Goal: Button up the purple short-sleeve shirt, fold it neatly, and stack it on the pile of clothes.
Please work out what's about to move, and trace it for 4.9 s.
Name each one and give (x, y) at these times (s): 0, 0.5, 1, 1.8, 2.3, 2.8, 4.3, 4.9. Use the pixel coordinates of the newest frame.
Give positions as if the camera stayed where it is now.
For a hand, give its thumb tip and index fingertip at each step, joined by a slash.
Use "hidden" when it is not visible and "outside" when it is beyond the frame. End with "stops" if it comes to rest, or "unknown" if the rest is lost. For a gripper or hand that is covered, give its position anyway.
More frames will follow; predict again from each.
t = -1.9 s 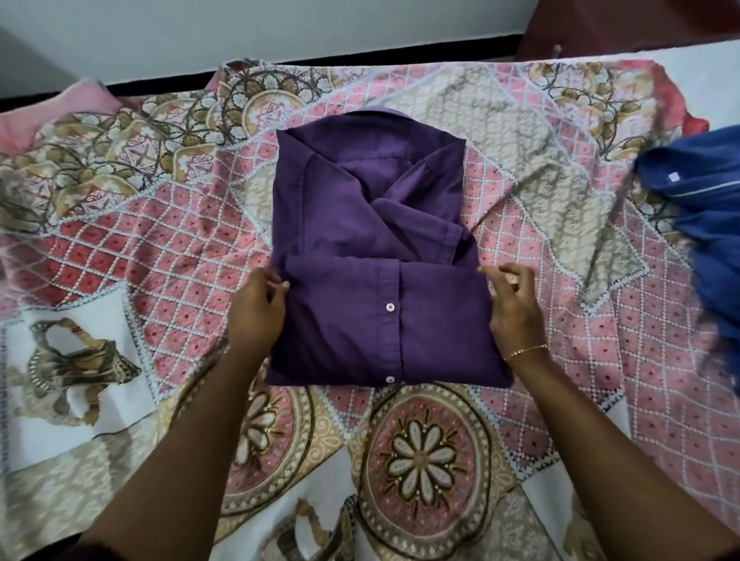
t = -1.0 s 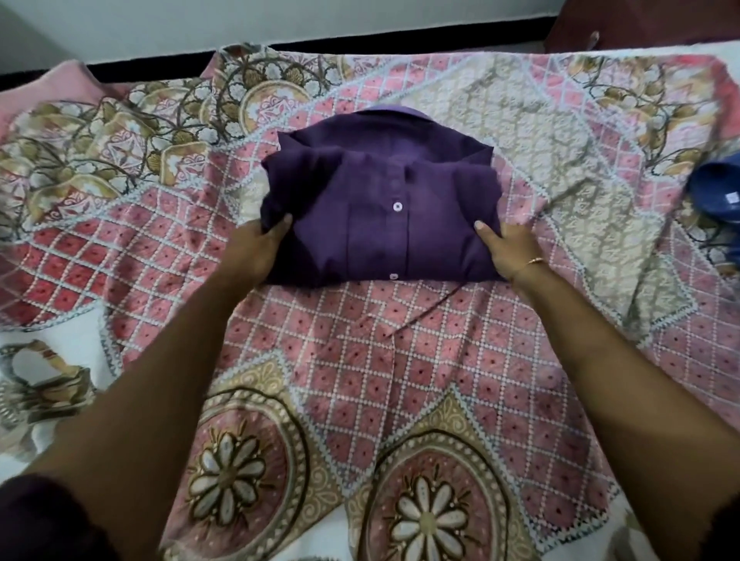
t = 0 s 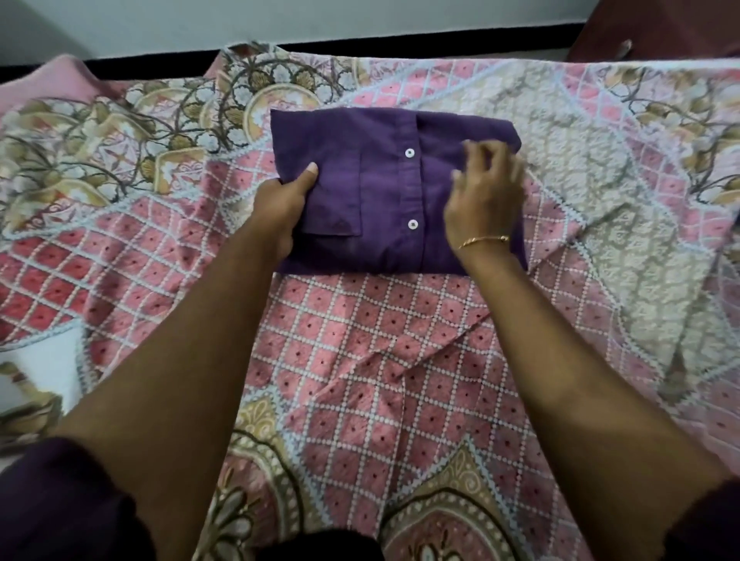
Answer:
purple button-up shirt: (393, 192) (236, 201) (165, 500) (201, 467) outside outside outside outside
left hand: (318, 162)/(315, 180) (224, 44)/(264, 74) (302, 398)/(306, 368) (104, 423)/(151, 415) outside outside outside outside
right hand: (457, 168)/(468, 139) (151, 14)/(254, 76) (366, 338)/(320, 347) (289, 361)/(295, 362) unknown

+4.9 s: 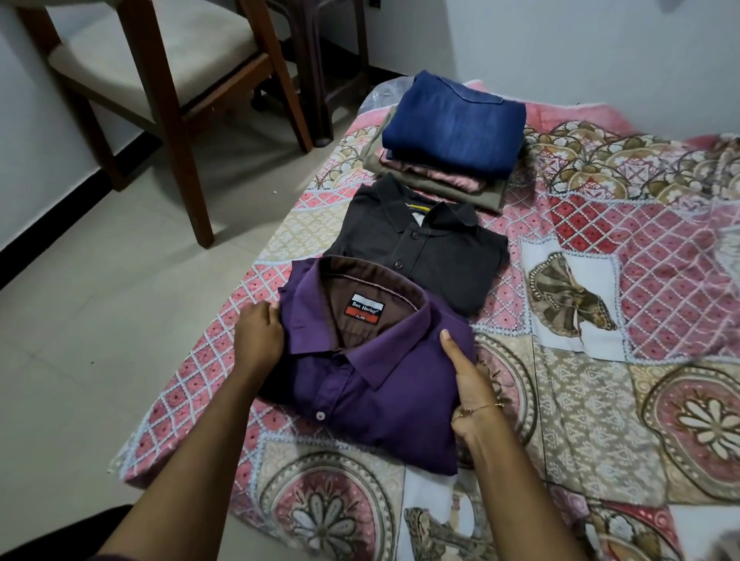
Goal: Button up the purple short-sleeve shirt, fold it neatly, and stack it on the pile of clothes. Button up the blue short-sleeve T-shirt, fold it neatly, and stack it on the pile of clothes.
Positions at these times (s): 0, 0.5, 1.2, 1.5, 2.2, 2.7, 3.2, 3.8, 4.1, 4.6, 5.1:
purple button-up shirt: (370, 368) (398, 265) (418, 244) (419, 243) (417, 241) (417, 241) (417, 241) hidden hidden hidden hidden
left hand: (267, 299)/(270, 319) (286, 201)/(294, 220) (354, 206)/(344, 214) (355, 201)/(344, 206) (601, 154)/(574, 136) unknown
right hand: (433, 330)/(428, 341) (482, 234)/(482, 231) (488, 232)/(487, 236) (489, 228)/(488, 234) (739, 211)/outside unknown

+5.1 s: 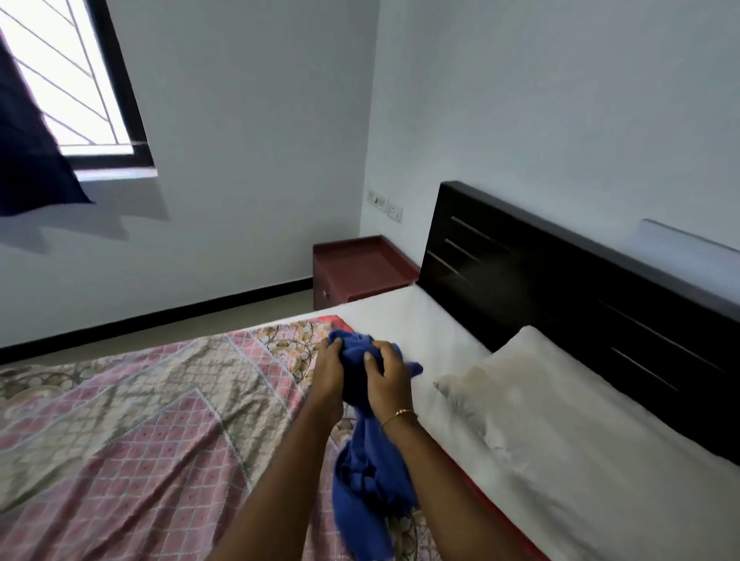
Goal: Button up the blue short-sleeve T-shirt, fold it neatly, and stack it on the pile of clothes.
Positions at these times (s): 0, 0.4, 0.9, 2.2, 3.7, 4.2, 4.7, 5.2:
blue NY polo T-shirt: (368, 440) (226, 526) outside hidden outside hidden hidden hidden
left hand: (338, 344)/(351, 343) (192, 201)/(249, 227) unknown
right hand: (366, 352)/(365, 342) (259, 252)/(214, 269) outside unknown

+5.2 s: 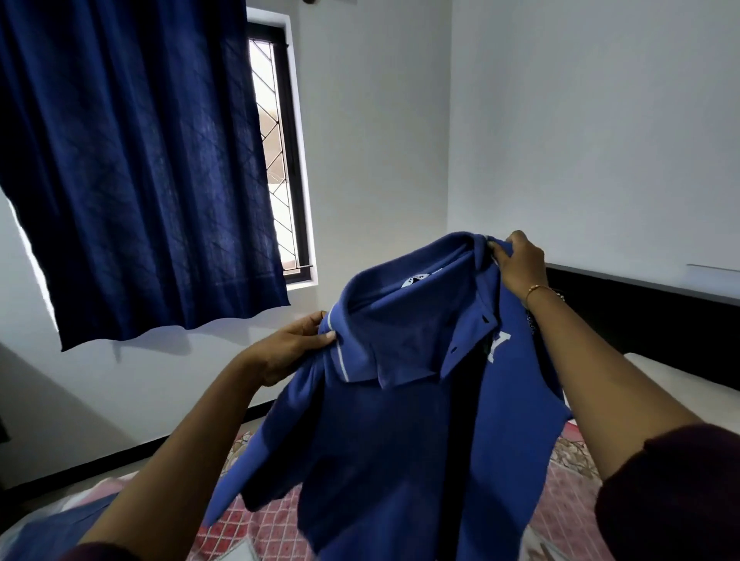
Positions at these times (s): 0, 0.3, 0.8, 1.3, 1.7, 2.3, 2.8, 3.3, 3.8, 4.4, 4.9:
blue NY polo T-shirt: (422, 416) (430, 423) (380, 424) (374, 419) (403, 430) (427, 504) (443, 479) (443, 508) (438, 501) (428, 493) (429, 489)
left hand: (345, 334)/(351, 325) (308, 294)/(325, 318) (264, 282)/(271, 284) (271, 293)/(279, 286) (240, 250)/(245, 253) (380, 383)/(361, 380) (387, 400)/(383, 401) (398, 434)/(389, 434) (399, 436)/(394, 433) (404, 430)/(400, 432) (418, 452)/(416, 442)
right hand: (493, 241)/(506, 252) (489, 256)/(504, 267) (481, 279)/(481, 281) (498, 271)/(494, 269) (548, 244)/(537, 246) (521, 378)/(519, 380) (491, 399)/(491, 403) (489, 439)/(487, 437) (487, 434)/(486, 440) (472, 446)/(474, 453) (463, 458)/(462, 465)

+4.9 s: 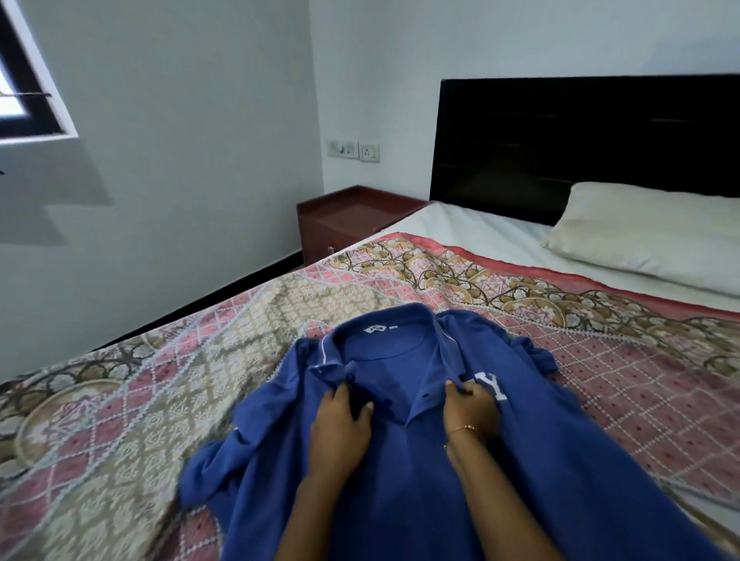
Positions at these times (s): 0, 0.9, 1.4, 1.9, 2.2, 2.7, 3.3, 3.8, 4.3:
blue NY polo T-shirt: (405, 463) (414, 484) (421, 490) stops
left hand: (368, 398)/(355, 378) (393, 370)/(387, 364) (379, 368)/(382, 370) (385, 364)/(379, 363) (385, 352)/(383, 356) (392, 365)/(397, 363) (408, 364)/(403, 365) (400, 377)/(395, 368) (393, 367)/(392, 356)
right hand: (451, 377)/(450, 390) (412, 364)/(412, 356) (414, 364)/(413, 356) (415, 363)/(412, 355) (415, 363)/(413, 356) (408, 369)/(408, 358) (412, 371)/(406, 364) (412, 370)/(411, 374) (414, 368)/(412, 381)

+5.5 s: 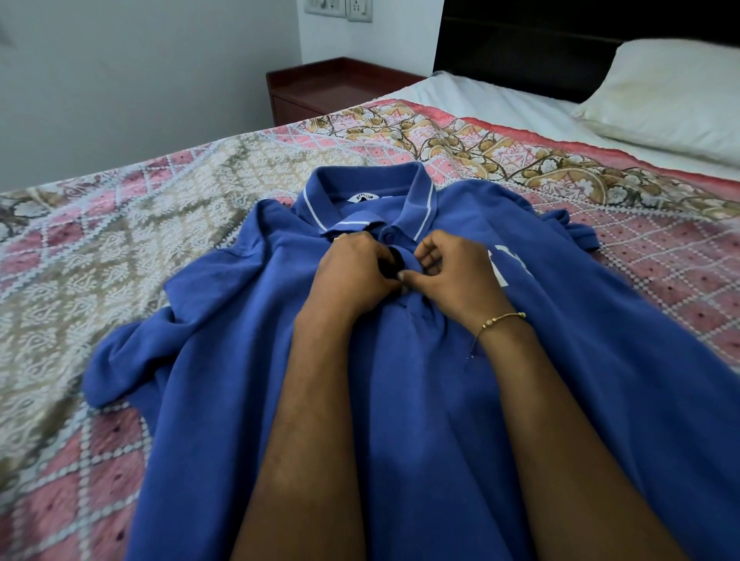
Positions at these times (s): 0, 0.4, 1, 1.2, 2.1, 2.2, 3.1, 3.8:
blue NY polo T-shirt: (410, 379) (411, 378) (411, 381) (411, 382) (411, 382) (411, 381) (401, 390) (419, 300)
left hand: (401, 275)/(396, 265) (403, 261)/(398, 263) (402, 270)/(402, 270) (403, 273)/(397, 273) (397, 264)/(395, 274) (395, 266)/(395, 274) (366, 252)/(352, 252) outside
right hand: (401, 272)/(418, 260) (425, 251)/(423, 250) (405, 256)/(422, 239) (403, 255)/(425, 238) (402, 265)/(419, 246) (408, 267)/(420, 246) (418, 275)/(420, 259) outside

